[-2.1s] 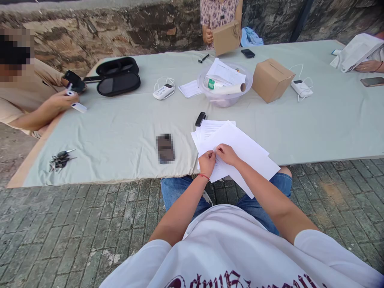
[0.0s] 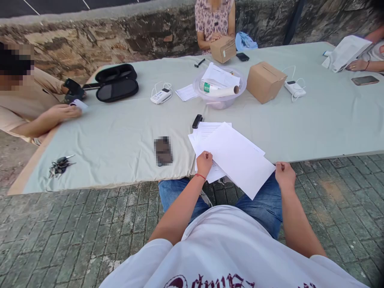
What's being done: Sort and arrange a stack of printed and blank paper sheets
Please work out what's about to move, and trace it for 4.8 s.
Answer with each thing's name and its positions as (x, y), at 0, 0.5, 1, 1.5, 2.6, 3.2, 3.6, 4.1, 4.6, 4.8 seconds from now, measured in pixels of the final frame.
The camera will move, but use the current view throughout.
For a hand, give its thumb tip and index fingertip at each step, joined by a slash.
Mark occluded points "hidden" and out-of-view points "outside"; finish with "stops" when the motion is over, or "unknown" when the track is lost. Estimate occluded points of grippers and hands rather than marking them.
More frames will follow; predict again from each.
blank white paper sheet: (238, 159) (237, 157) (231, 158) (237, 149) (240, 162) (233, 166) (233, 161) (221, 164) (225, 166) (226, 164)
printed paper sheet: (214, 170) (214, 170) (204, 159) (206, 158) (211, 159) (207, 161) (207, 162) (214, 179) (222, 197) hidden
left hand: (210, 154)/(211, 158) (204, 151)/(201, 149) (192, 163)/(189, 159) (197, 166)/(198, 170) (206, 177)/(208, 177) (210, 178)/(210, 176) (210, 186)/(209, 180) (210, 181)/(209, 178) (209, 182)/(210, 180) (208, 176)/(209, 177)

